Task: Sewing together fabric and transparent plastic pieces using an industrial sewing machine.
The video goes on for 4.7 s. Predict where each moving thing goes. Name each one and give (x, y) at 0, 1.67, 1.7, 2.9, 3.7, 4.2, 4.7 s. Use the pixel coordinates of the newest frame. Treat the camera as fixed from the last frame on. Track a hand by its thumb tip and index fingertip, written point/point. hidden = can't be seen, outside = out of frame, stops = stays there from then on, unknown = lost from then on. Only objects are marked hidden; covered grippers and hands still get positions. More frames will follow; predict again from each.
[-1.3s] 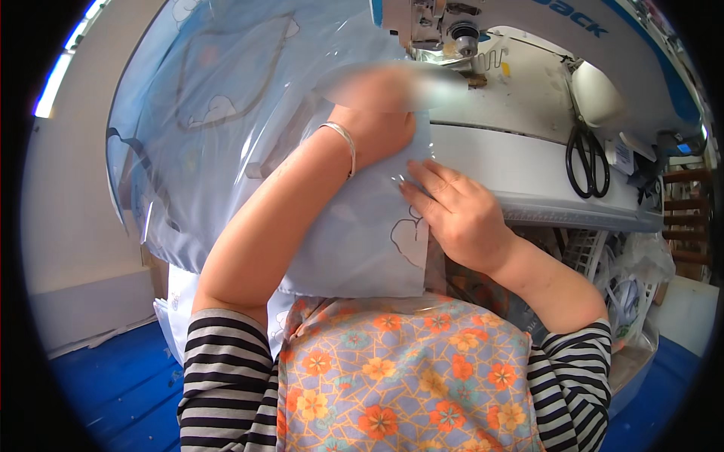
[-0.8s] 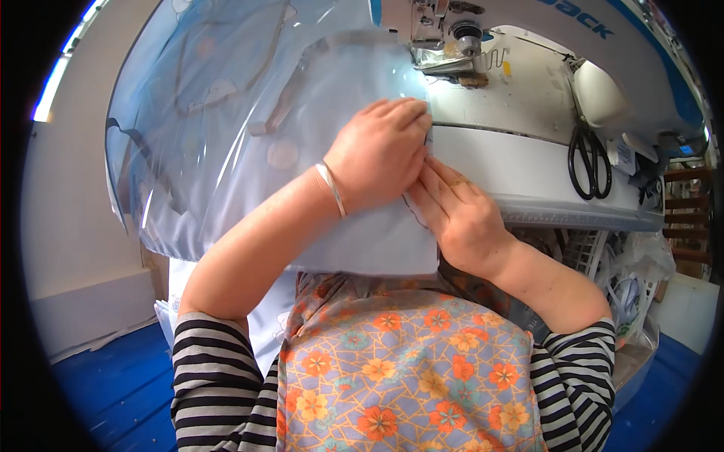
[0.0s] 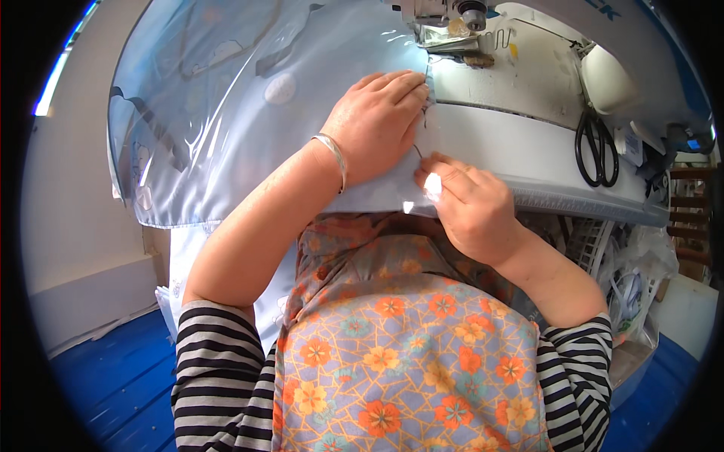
light blue fabric cover with clear plastic panel: (266, 102) (281, 41) (280, 40) (270, 90) (266, 99) (258, 87) (280, 99)
left hand: (412, 116)/(425, 90) (265, 79)/(287, 45) (244, 83)/(265, 47) (443, 185)/(436, 147) (403, 36)/(395, 36) (393, 11)/(384, 11) (309, 41)/(324, 18)
right hand: (436, 195)/(427, 176) (438, 94)/(426, 72) (438, 95)/(427, 73) (418, 209)/(403, 190) (420, 195)/(411, 187) (440, 151)/(415, 137) (443, 84)/(421, 69)

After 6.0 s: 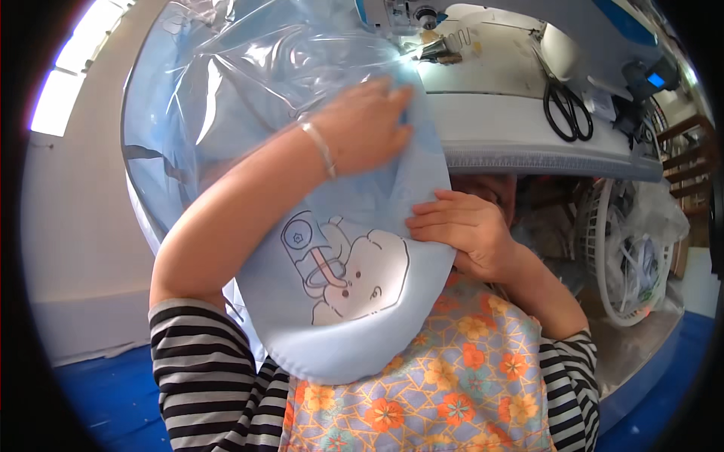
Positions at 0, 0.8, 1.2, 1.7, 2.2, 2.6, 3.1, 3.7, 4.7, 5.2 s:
light blue fabric cover with clear plastic panel: (283, 113) (263, 126) (253, 130) (236, 123) (232, 109) (219, 114) (238, 153) (218, 152) (264, 186) (263, 152)
left hand: (399, 137)/(409, 100) (385, 120)/(395, 88) (381, 120)/(394, 90) (374, 112)/(390, 89) (213, 163)/(231, 130) (233, 175)/(260, 140) (378, 217)/(375, 196) (331, 151)/(319, 129) (225, 215)/(225, 162) (396, 139)/(400, 103)
right hand: (430, 250)/(417, 235) (401, 236)/(376, 223) (393, 227)/(367, 213) (397, 182)/(379, 167) (409, 110)/(387, 103) (408, 106)/(387, 90) (413, 103)/(396, 85) (402, 87)/(396, 84) (375, 282)/(335, 272) (406, 272)/(385, 267)

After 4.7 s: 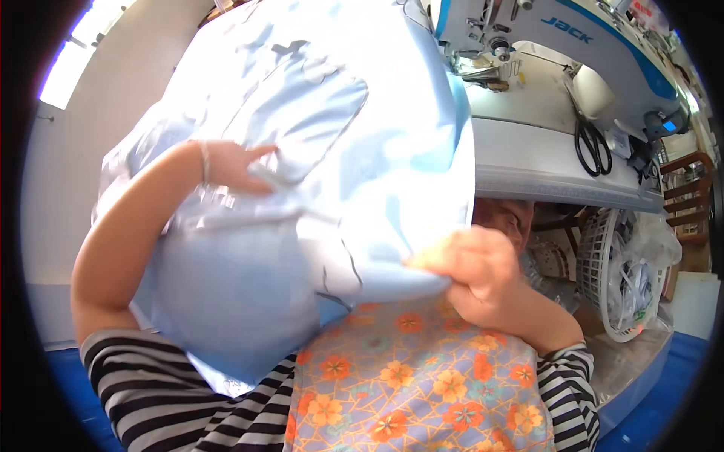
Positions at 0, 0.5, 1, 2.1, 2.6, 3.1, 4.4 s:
light blue fabric cover with clear plastic panel: (311, 175) (322, 141) (325, 126) (325, 142) (325, 142) (325, 142) (330, 130)
grey strap with black buckle: hidden hidden (617, 139) (621, 147) (489, 160) (485, 117) hidden
left hand: (271, 197)/(272, 145) (449, 150)/(456, 118) (436, 115)/(440, 92) (510, 135)/(519, 128) (501, 120)/(509, 152) (479, 118)/(483, 121) (445, 100)/(452, 86)
right hand: (435, 271)/(407, 258) (452, 267)/(435, 261) (449, 231)/(438, 223) (623, 166)/(623, 153) (511, 144)/(515, 145) (501, 117)/(503, 118) (500, 72)/(496, 70)

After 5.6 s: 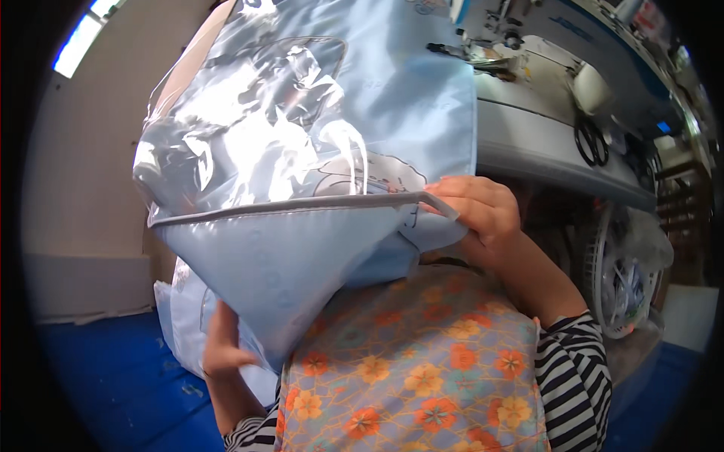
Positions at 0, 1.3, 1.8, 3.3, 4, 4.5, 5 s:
light blue fabric cover with clear plastic panel: (311, 164) (322, 117) (320, 97) (334, 131) (339, 112) (353, 122) (356, 112)
left hand: (256, 356)/(239, 277) outside outside outside (431, 95)/(436, 92) (454, 101)/(458, 84) (456, 97)/(458, 74)
right hand: (437, 219)/(431, 202) (463, 149)/(453, 150) (464, 117)/(453, 117) (461, 138)/(448, 123) (470, 110)/(456, 94) (475, 95)/(461, 84) (480, 95)/(470, 84)

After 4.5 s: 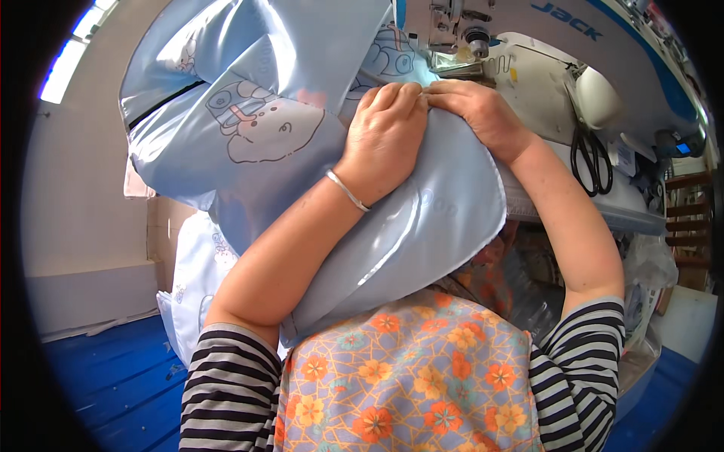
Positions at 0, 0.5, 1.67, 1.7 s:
light blue fabric cover with clear plastic panel: (300, 158) (304, 145) (312, 138) (312, 140)
left hand: (415, 123)/(421, 101) (421, 114)/(424, 86) (423, 230)/(430, 174) (415, 231)/(426, 181)

